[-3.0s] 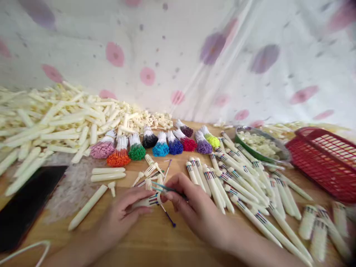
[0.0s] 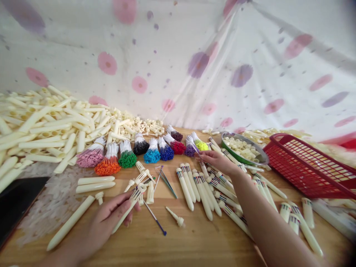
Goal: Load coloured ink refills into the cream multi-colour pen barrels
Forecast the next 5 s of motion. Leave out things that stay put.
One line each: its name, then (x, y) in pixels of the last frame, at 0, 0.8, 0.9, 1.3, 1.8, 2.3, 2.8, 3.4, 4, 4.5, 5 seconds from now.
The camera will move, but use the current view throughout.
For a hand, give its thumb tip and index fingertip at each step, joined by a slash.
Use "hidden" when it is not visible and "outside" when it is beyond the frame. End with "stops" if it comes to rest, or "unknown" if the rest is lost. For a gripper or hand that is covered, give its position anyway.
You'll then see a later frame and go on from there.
cream multi-colour pen barrel: (132, 202) (134, 202) (135, 203) (135, 201) (137, 204) (134, 222) (118, 208) (117, 210) (113, 214) (116, 211) (111, 207)
purple ink refill: (196, 151) (162, 192) (134, 191) (130, 194) (130, 190) (127, 200) (130, 194) (129, 207) (127, 208) (129, 204) (128, 201)
left hand: (136, 201)/(143, 202) (135, 205)/(140, 192) (136, 206)/(143, 196) (137, 207)/(142, 196) (135, 213)/(141, 199) (128, 228)/(139, 216) (136, 207)/(132, 209) (133, 212)/(134, 218) (132, 214)/(134, 220) (133, 210)/(135, 214) (130, 209)/(129, 218)
right hand: (200, 155)/(201, 162) (162, 182)/(166, 195) (149, 195)/(154, 208) (155, 191)/(156, 202) (146, 203)/(152, 215) (147, 210)/(155, 225) (142, 217)/(146, 231) (143, 209)/(149, 224) (145, 203)/(149, 221) (145, 201)/(149, 219) (145, 201)/(149, 217)

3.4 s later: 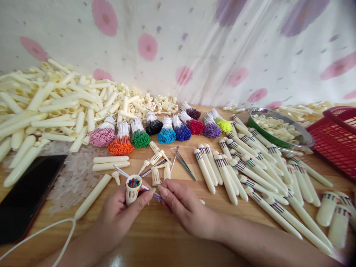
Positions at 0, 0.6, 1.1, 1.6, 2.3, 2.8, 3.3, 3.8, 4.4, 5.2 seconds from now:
cream multi-colour pen barrel: (132, 191) (129, 195) (131, 191) (126, 188) (132, 183) (130, 183) (134, 184) (138, 180) (150, 185) (153, 188)
purple ink refill: (145, 188) (143, 190) (144, 185) (144, 182) (216, 124) hidden hidden hidden (184, 177) (182, 182)
left hand: (149, 194)/(151, 199) (148, 195)/(152, 202) (149, 192)/(151, 196) (146, 190)/(146, 198) (149, 185)/(150, 175) (146, 184)/(147, 174) (150, 184)/(152, 178) (145, 185)/(144, 178) (147, 191)/(151, 184) (151, 193)/(154, 187)
right hand: (160, 191)/(167, 206) (162, 186)/(167, 204) (163, 184)/(168, 201) (163, 184)/(167, 199) (217, 129)/(220, 139) (215, 121)/(221, 129) (222, 137)/(227, 144) (237, 123)/(231, 132) (203, 171)/(219, 188) (196, 176)/(212, 192)

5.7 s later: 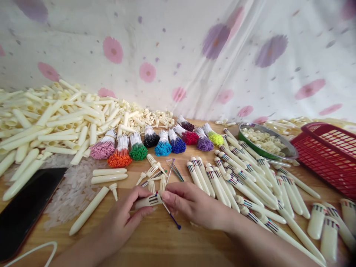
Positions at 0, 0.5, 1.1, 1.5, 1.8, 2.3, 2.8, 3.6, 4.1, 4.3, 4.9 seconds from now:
cream multi-colour pen barrel: (148, 201) (149, 211) (139, 196) (142, 199) (145, 204) (149, 208) (151, 210) (150, 211) (150, 211) (151, 209) (145, 207)
teal tweezers: (177, 172) (177, 172) (177, 172) (176, 169) (185, 172) (172, 206) (173, 209) (170, 212) (169, 211) (167, 209) (172, 201)
left hand: (148, 205)/(152, 198) (144, 213)/(150, 204) (134, 200)/(139, 190) (136, 199)/(142, 193) (138, 203)/(147, 197) (141, 208)/(156, 199) (141, 208)/(156, 199) (142, 210)/(155, 201) (142, 209)/(155, 202) (144, 208)/(155, 200) (140, 202)/(147, 199)
right hand: (161, 196)/(173, 209) (174, 211)/(163, 215) (181, 178)/(190, 184) (177, 174)/(180, 172) (190, 175)/(183, 170) (185, 208)/(173, 201) (181, 212)/(173, 205) (182, 213)/(172, 206) (181, 214)/(171, 208) (179, 207)/(173, 209) (181, 202)/(174, 195)

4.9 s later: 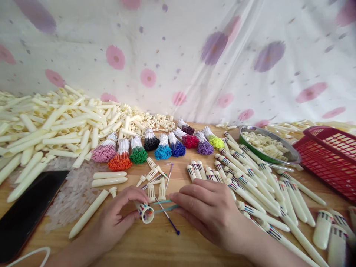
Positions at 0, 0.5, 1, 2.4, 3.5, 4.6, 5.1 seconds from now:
cream multi-colour pen barrel: (144, 211) (143, 205) (141, 197) (135, 194) (146, 181) (147, 182) (145, 180)
teal tweezers: (167, 205) (159, 229) (173, 188) (186, 161) stops
yellow ink refill: hidden hidden hidden hidden (171, 178) (163, 187) (161, 186)
left hand: (139, 206)/(146, 203) (136, 202)/(142, 202) (135, 198)/(138, 194) (134, 195)/(133, 191) (140, 179)/(145, 176) (141, 179)/(144, 178) (141, 178)/(141, 177)
right hand: (178, 207)/(172, 200) (166, 237)/(156, 219) (177, 191)/(172, 186) unknown

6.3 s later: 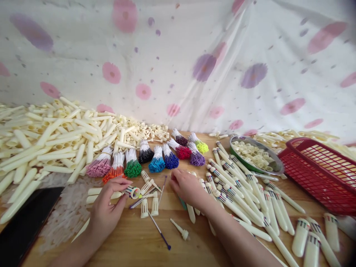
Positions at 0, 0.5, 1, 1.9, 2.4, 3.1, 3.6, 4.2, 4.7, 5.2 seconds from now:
cream multi-colour pen barrel: (129, 192) (134, 198) (136, 200) (141, 202) (149, 205) (150, 206) (143, 207) (146, 206) (144, 205) (145, 208)
teal tweezers: (183, 203) (174, 179) (167, 200) (155, 207) (162, 204) (163, 205) (180, 211) (160, 231) (169, 214) (161, 229)
yellow ink refill: (143, 200) (142, 201) (145, 206) (149, 210) hidden hidden hidden hidden hidden hidden
left hand: (125, 192)/(127, 189) (129, 196)/(132, 194) (130, 197)/(134, 197) (134, 200)/(139, 198) (140, 207)/(152, 194) (147, 210)/(155, 199) (145, 209)/(149, 202) (146, 208)/(148, 203) (145, 207)/(146, 202) (142, 209)/(145, 206)
right hand: (173, 180)/(173, 182) (177, 181)/(177, 183) (172, 204)/(168, 198) (170, 213)/(160, 206) (175, 206)/(167, 204) (176, 212)/(168, 208) (179, 215)/(171, 205) (172, 223)/(160, 219) (175, 219)/(162, 209) (173, 224)/(157, 220)

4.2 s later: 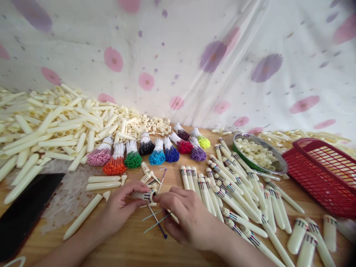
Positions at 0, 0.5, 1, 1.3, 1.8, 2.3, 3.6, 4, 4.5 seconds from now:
cream multi-colour pen barrel: (144, 196) (142, 195) (143, 198) (143, 197) (144, 199) (143, 191) (120, 198) (114, 192) (132, 196)
teal tweezers: (156, 220) (166, 204) (158, 218) (167, 205) (156, 218) (154, 205) hidden hidden hidden
left hand: (144, 198)/(146, 193) (143, 197)/(144, 192) (140, 199)/(143, 195) (140, 198)/(144, 194) (142, 198)/(146, 199) (139, 192)/(141, 190) (124, 189)/(130, 186) (119, 184)/(124, 181) (130, 202)/(134, 191)
right hand: (169, 213)/(157, 208) (172, 210)/(160, 199) (170, 215)/(155, 209) (173, 212)/(160, 202) (166, 215)/(152, 206) (165, 210)/(151, 201) (161, 179)/(160, 180) (158, 172)/(160, 176) (156, 175)/(156, 168)

